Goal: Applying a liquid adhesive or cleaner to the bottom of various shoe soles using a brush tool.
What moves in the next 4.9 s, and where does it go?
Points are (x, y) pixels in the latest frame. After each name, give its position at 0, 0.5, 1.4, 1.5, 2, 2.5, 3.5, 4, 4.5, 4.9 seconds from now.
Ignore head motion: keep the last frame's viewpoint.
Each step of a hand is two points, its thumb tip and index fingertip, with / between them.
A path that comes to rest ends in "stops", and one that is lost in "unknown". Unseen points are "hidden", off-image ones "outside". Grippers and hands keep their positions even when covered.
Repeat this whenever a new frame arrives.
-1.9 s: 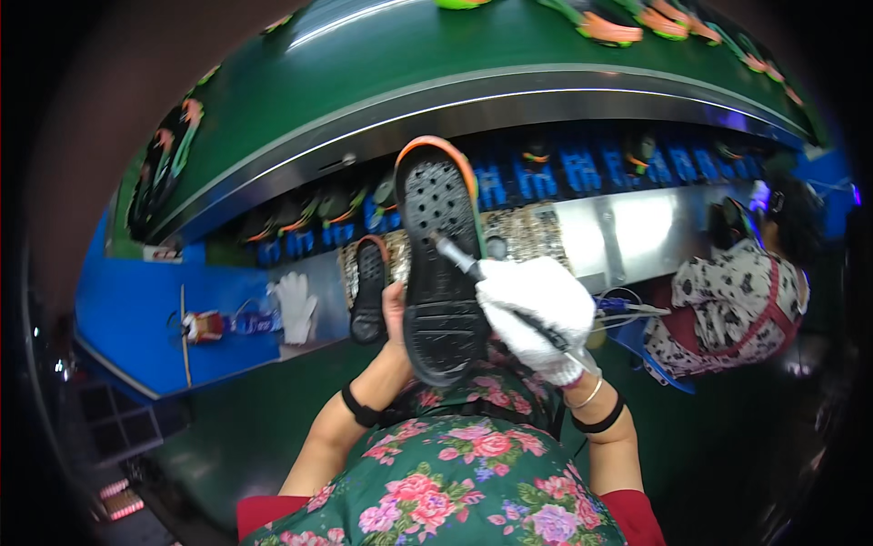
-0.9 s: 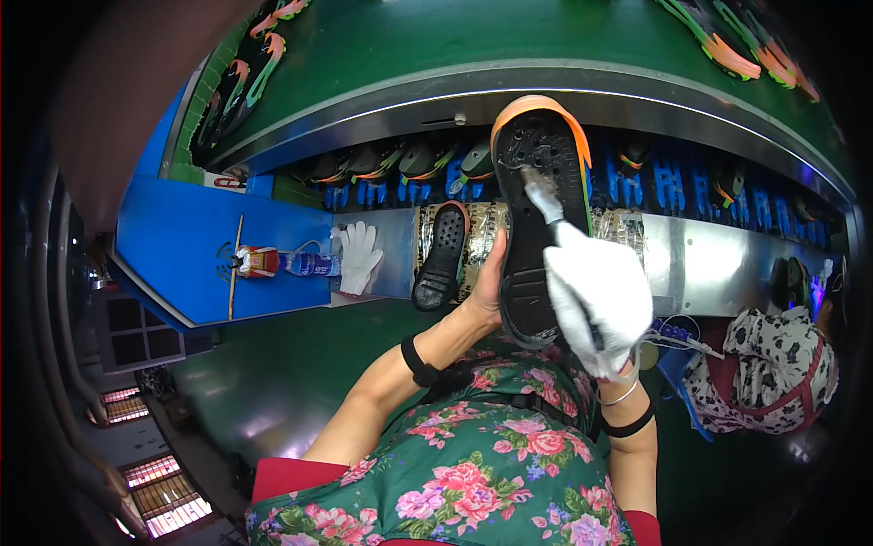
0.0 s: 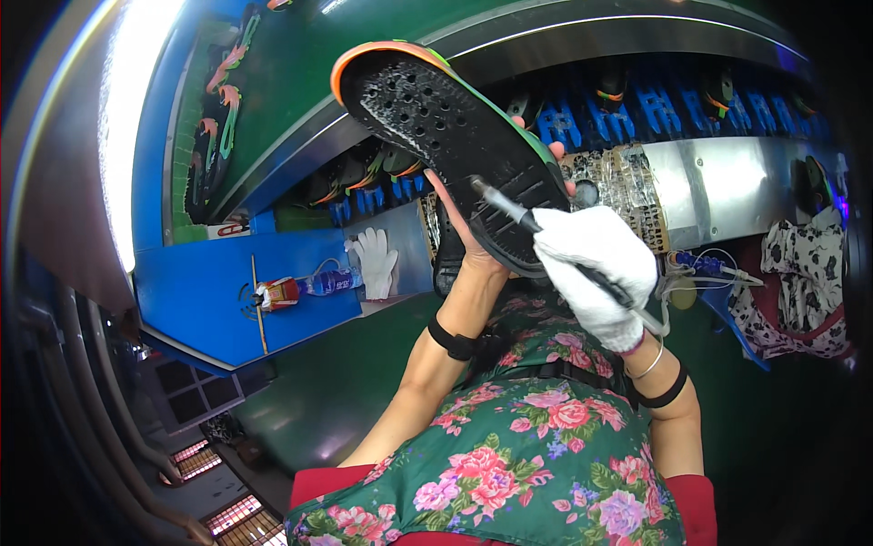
glue brush with feed tube: (527, 218) (507, 287) (526, 272) (513, 294) (512, 286) (529, 205) (648, 223) (655, 218) (606, 188) (595, 173)
black sole with orange and green trim: (457, 153) (463, 156) (554, 157) (558, 161) (547, 152) (516, 209) (540, 227) stops
black sole with orange and green trim: hidden hidden hidden hidden hidden hidden hidden (417, 48) (494, 159) (533, 208)
left hand: (416, 170)/(507, 114) (405, 171)/(508, 114) (473, 157)/(535, 157) (479, 157)/(531, 156) (473, 163)/(530, 162) (444, 219)/(519, 207) outside (381, 103)/(365, 106) (505, 196)/(516, 171) (469, 214)/(570, 190)
right hand: (538, 265)/(532, 251) (534, 303)/(526, 292) (550, 309)/(523, 300) (545, 332)/(513, 327) (541, 300)/(534, 286) (554, 220)/(545, 207) (663, 231)/(658, 213) (670, 223)/(667, 205) (637, 196)/(626, 165) (619, 196)/(610, 154)

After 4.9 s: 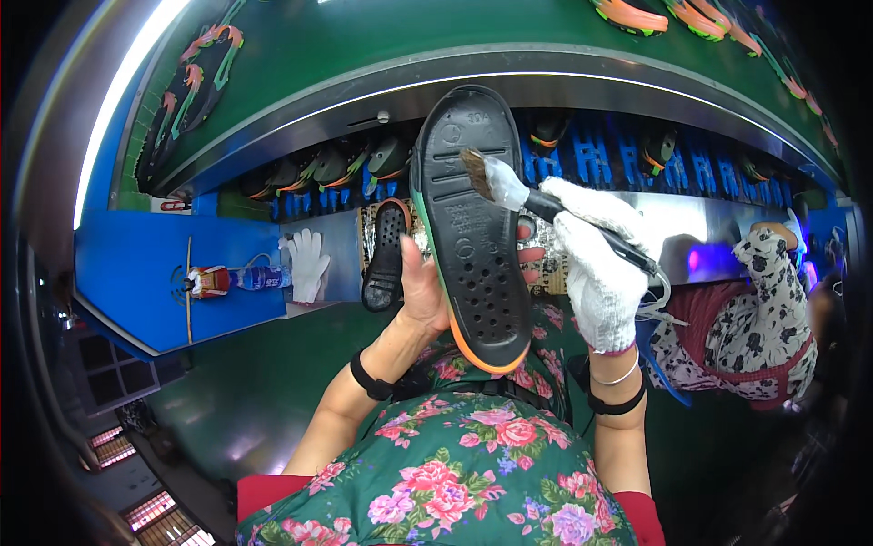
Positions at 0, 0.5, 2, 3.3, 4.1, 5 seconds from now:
glue brush with feed tube: (540, 205) (534, 172) (474, 251) (475, 292) (502, 299) (519, 290)
black sole with orange and green trim: (473, 229) (506, 247) (475, 221) (436, 183) (421, 166) (438, 163)
left hand: (411, 226)/(512, 217) (438, 226)/(524, 220) (423, 221)/(504, 215) (366, 201)/(486, 197) (375, 189)/(477, 171) (378, 178)/(485, 165)
right hand: (559, 229)/(558, 190) (526, 245)/(524, 217) (498, 308)/(481, 287) (496, 332)/(486, 320) (516, 329)/(515, 316) (528, 319)/(533, 308)

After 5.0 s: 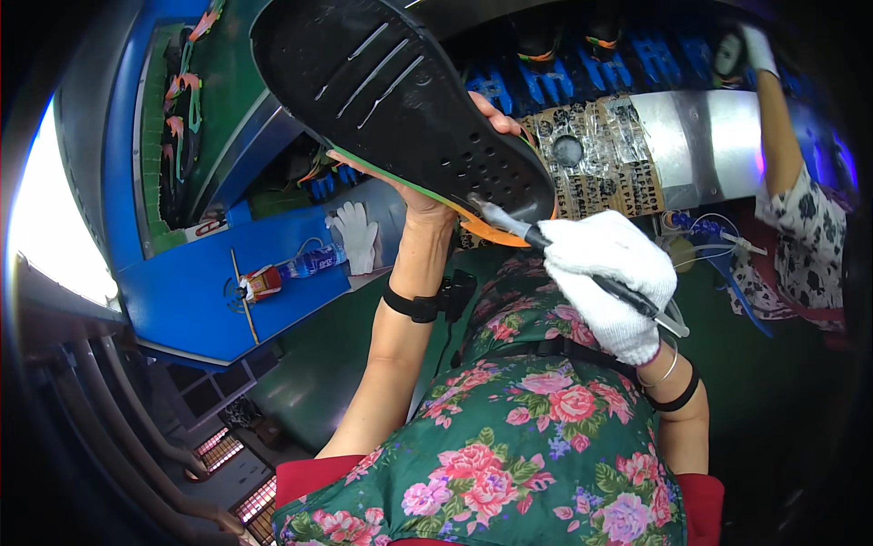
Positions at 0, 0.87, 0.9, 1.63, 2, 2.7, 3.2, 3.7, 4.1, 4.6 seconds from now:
glue brush with feed tube: (535, 236) (518, 239) (510, 242) (499, 280) (543, 217) (529, 220) (507, 104) (485, 151) (474, 190) (495, 182)
black sole with orange and green trim: (406, 116) (473, 131) (475, 127) (545, 153) (505, 153) (493, 178) (513, 171) (521, 163) (488, 145) (444, 122)
left hand: (348, 154)/(463, 99) (353, 114)/(511, 105) (354, 112)/(514, 103) (477, 96)/(549, 141) (463, 119)/(537, 134) (406, 219)/(502, 173) (461, 190)/(535, 166) (464, 192)/(535, 173) (433, 168)/(528, 136) (402, 137)/(514, 89)
right hand: (554, 268)/(553, 257) (538, 297)/(519, 278) (537, 293)/(517, 273) (535, 303)/(514, 299) (564, 234)/(555, 214) (551, 264)/(535, 248) (541, 192)/(503, 157) (518, 228)/(475, 197) (513, 243)/(487, 218) (520, 239)/(504, 223)

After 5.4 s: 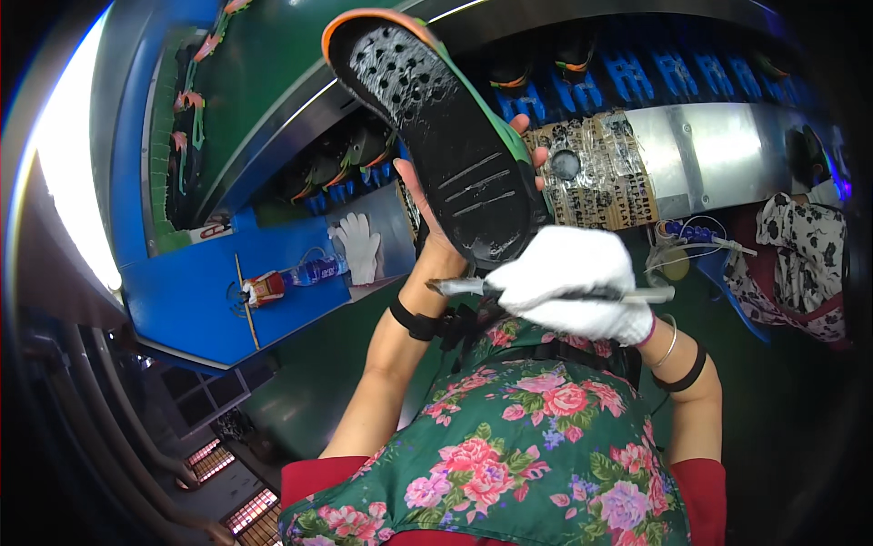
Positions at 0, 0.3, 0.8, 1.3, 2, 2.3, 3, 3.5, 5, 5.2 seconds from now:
glue brush with feed tube: (491, 287) (494, 296) (506, 296) (499, 286) (537, 160) (560, 210) (606, 193) (595, 182) (591, 193) (599, 190)
black sole with orange and green trim: hidden hidden hidden hidden (483, 209) (483, 209) (483, 209) (461, 216) hidden hidden
black sole with orange and green trim: (443, 143) (454, 142) (465, 137) (492, 144) (480, 188) (346, 218) (157, 167) stops
left hand: (383, 157)/(504, 111) (383, 145)/(505, 113) (423, 125)/(513, 113) (455, 139)/(506, 135) (462, 179)/(527, 173) (353, 232)/(457, 184) (497, 221)/(502, 225) (484, 255)/(488, 237) (234, 112)/(203, 126) outside
right hand: (519, 300)/(505, 289) (521, 316)/(509, 307) (530, 313)/(517, 300) (533, 324)/(508, 316) (552, 181)/(544, 168) (578, 232)/(579, 222) (626, 203)/(621, 183) (612, 186)/(608, 168) (612, 197)/(607, 179) (618, 195)/(608, 176)

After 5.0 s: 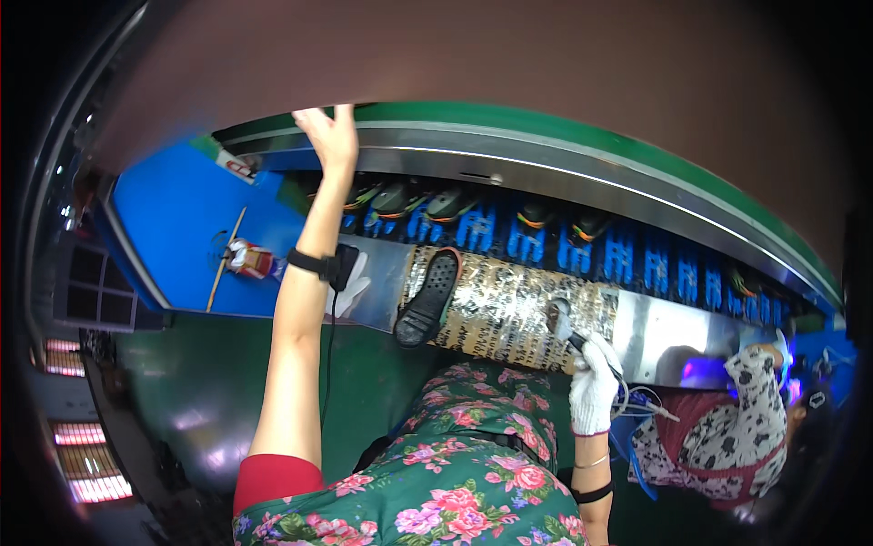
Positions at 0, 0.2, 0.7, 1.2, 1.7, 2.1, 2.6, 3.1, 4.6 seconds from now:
glue brush with feed tube: (576, 340) (584, 339) (601, 346) (625, 339) (596, 311) (601, 269) (585, 275) (531, 312) (521, 349)
black sole with orange and green trim: hidden hidden (552, 156) (554, 197) (559, 315) (547, 327) (548, 319) (534, 299) (525, 267)
left hand: (359, 91)/(320, 76) (575, 138)/(555, 93) (495, 152)/(480, 131) (535, 236)/(530, 202) (522, 340)/(563, 314) (478, 290)/(561, 299) (475, 290)/(557, 296) (491, 302)/(548, 306) (451, 247)/(542, 278)
right hand: (591, 348)/(592, 335) (597, 349)/(595, 332) (616, 354)/(610, 337) (638, 347)/(637, 326) (596, 334)/(609, 307) (595, 311)/(601, 295) (566, 335)/(570, 306) (543, 356)/(551, 324) (522, 393)/(516, 380)

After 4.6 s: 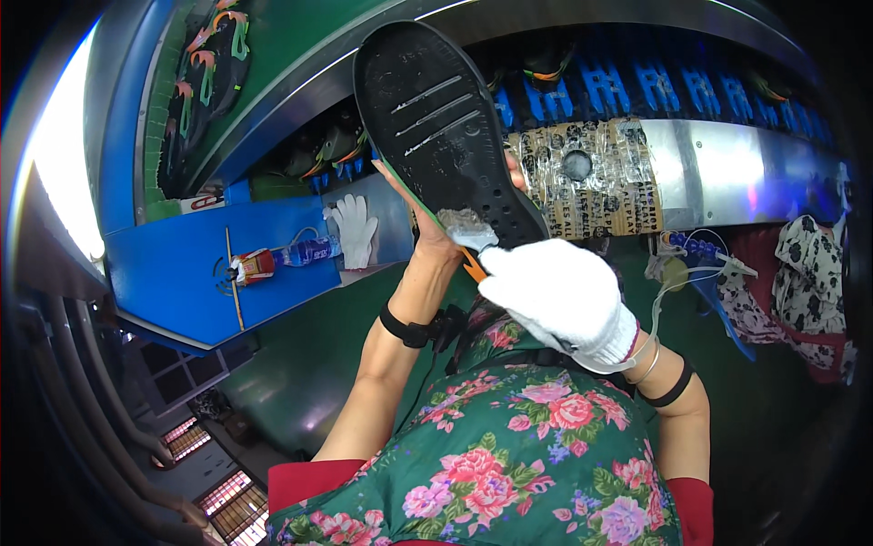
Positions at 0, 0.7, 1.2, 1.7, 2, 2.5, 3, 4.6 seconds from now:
glue brush with feed tube: (484, 246) (501, 260) (513, 220) (518, 243) (522, 251) (527, 248) (516, 247) (495, 306)
black sole with orange and green trim: (447, 147) (426, 138) (438, 127) (429, 131) (422, 130) (418, 115) (435, 120) (504, 156)
left hand: (369, 167)/(491, 147) (357, 160)/(473, 127) (345, 157)/(473, 100) (343, 158)/(465, 99) (378, 147)/(476, 113) (385, 136)/(477, 106) (352, 146)/(475, 95) (405, 103)/(524, 99)
right hand: (510, 296)/(486, 287) (527, 296)/(514, 280) (523, 278)/(508, 252) (538, 269)/(534, 242) (544, 280)/(537, 257) (546, 282)/(538, 262) (534, 294)/(524, 270) (524, 332)/(509, 323)

